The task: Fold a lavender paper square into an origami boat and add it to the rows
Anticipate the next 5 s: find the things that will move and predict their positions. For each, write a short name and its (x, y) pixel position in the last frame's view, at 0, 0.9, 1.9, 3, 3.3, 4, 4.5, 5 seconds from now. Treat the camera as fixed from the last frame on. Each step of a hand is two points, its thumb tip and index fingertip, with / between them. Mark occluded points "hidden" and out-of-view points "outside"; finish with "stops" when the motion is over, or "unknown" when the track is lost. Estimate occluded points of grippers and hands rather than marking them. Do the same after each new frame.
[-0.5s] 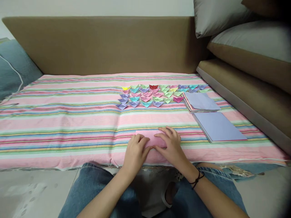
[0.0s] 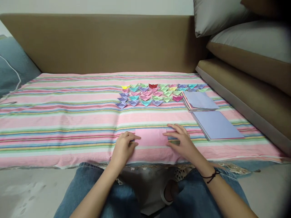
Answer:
pink origami paper: (151, 137) (148, 138) (148, 140) (147, 140) (144, 147) (143, 147) (143, 194) (118, 212)
left hand: (135, 142)/(141, 139) (149, 148)/(153, 146) (150, 150)/(149, 151) (131, 136)/(133, 137) (123, 151)/(130, 155) (132, 148)/(124, 132) (92, 202)/(91, 196) unknown
right hand: (167, 141)/(163, 136) (161, 145)/(158, 144) (154, 104)/(154, 108) (170, 121)/(166, 121) (163, 143)/(159, 146) (156, 148)/(163, 125) (168, 180)/(165, 154) (174, 192)/(166, 197)

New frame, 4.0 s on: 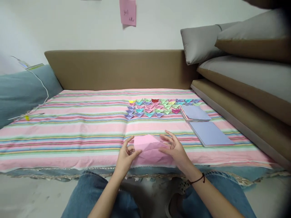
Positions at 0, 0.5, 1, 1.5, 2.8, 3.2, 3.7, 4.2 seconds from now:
pink origami paper: (150, 148) (153, 164) (143, 159) (150, 138) (153, 146) (153, 145) (153, 145) (149, 145)
left hand: (141, 149)/(134, 137) (129, 160)/(123, 165) (102, 180)/(104, 176) (139, 145)/(140, 145) (151, 162)/(153, 152) (141, 160)/(143, 153) (140, 155)/(141, 153) (154, 155)/(156, 152)
right hand: (160, 149)/(165, 131) (167, 155)/(165, 145) (169, 156)/(165, 158) (165, 144)/(164, 148) (160, 157)/(154, 152) (170, 156)/(164, 152) (167, 154)/(166, 145) (160, 155)/(159, 158)

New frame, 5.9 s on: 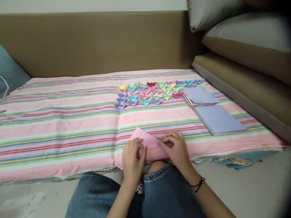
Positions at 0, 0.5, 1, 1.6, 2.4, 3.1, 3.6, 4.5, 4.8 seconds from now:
pink origami paper: (145, 139) (146, 138) (147, 138) (148, 141) (145, 143) (150, 143) (153, 143) (159, 145) (157, 145)
left hand: (145, 148)/(145, 149) (143, 149)/(152, 139) (142, 147)/(153, 137) (144, 147)/(150, 133) (150, 157)/(148, 154) (150, 170)/(151, 144) (154, 157)/(152, 140) (147, 137)/(150, 135) (148, 139)/(152, 138)
right hand: (159, 140)/(164, 145) (160, 140)/(165, 141) (159, 142)/(165, 134) (159, 154)/(150, 151) (163, 154)/(153, 150) (164, 135)/(159, 139) (163, 138)/(158, 140) (167, 141)/(169, 126) (167, 143)/(159, 138)

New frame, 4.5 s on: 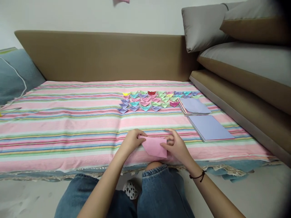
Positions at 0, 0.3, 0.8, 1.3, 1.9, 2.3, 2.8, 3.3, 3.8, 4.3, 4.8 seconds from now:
pink origami paper: (155, 147) (153, 147) (156, 147) (156, 146) (152, 142) (152, 143) (152, 141) (151, 141) (151, 143) (150, 143) (150, 141)
left hand: (145, 139)/(148, 137) (146, 141)/(149, 140) (150, 152)/(154, 143) (153, 158)/(157, 146) (150, 149)/(150, 151) (149, 150)/(154, 142) (149, 151)/(156, 142) (151, 154)/(159, 144) (153, 160)/(159, 146) (149, 166)/(153, 149) (151, 167)/(154, 149)
right hand: (162, 143)/(165, 131) (162, 145)/(155, 140) (167, 158)/(161, 146) (167, 153)/(159, 147) (159, 139)/(162, 142) (158, 139)/(162, 141) (155, 142)/(158, 133) (165, 137)/(165, 131) (162, 152)/(154, 145) (157, 152)/(151, 142) (161, 155)/(155, 143)

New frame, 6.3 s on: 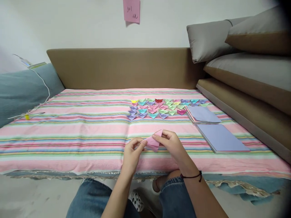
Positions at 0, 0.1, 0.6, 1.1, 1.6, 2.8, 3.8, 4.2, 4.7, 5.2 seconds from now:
pink origami paper: (153, 142) (149, 141) (138, 131) (143, 123) (147, 120) (154, 129) (150, 126) (149, 133) (149, 133) (149, 136)
left hand: (148, 141)/(147, 143) (144, 135)/(144, 137) (134, 129)/(134, 130) (145, 129)/(144, 124) (148, 126)/(147, 120) (146, 134)/(146, 126) (148, 130)/(146, 131) (147, 133)/(146, 123) (144, 130)/(144, 124) (143, 129)/(137, 123)
right hand: (152, 136)/(153, 137) (146, 133)/(147, 132) (138, 128)/(140, 127) (144, 124)/(143, 126) (148, 122)/(148, 120) (149, 129)/(148, 122) (150, 123)/(152, 126) (147, 130)/(147, 130) (147, 128)/(146, 121) (145, 134)/(149, 117)

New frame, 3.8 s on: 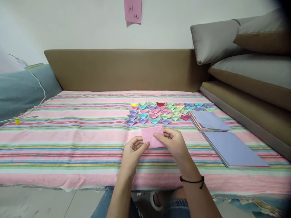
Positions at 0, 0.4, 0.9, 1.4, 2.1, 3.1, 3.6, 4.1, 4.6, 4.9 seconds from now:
pink origami paper: (153, 137) (152, 145) (152, 146) (152, 149) (147, 140) (156, 146) (148, 138) (153, 141) (153, 142) (155, 144)
left hand: (151, 142)/(148, 142) (150, 145)/(149, 133) (147, 143)/(146, 134) (145, 141)/(138, 133) (139, 141)/(127, 135) (154, 157)/(154, 134) (149, 150)/(142, 127) (153, 153)/(148, 129) (150, 151)/(147, 131) (134, 142)/(130, 126)
right hand: (153, 133)/(155, 137) (150, 142)/(150, 141) (149, 140)/(148, 131) (148, 148)/(151, 126) (157, 136)/(165, 121) (160, 130)/(170, 117) (155, 135)/(162, 123) (152, 139)/(159, 125) (153, 140)/(161, 126) (157, 141)/(164, 128)

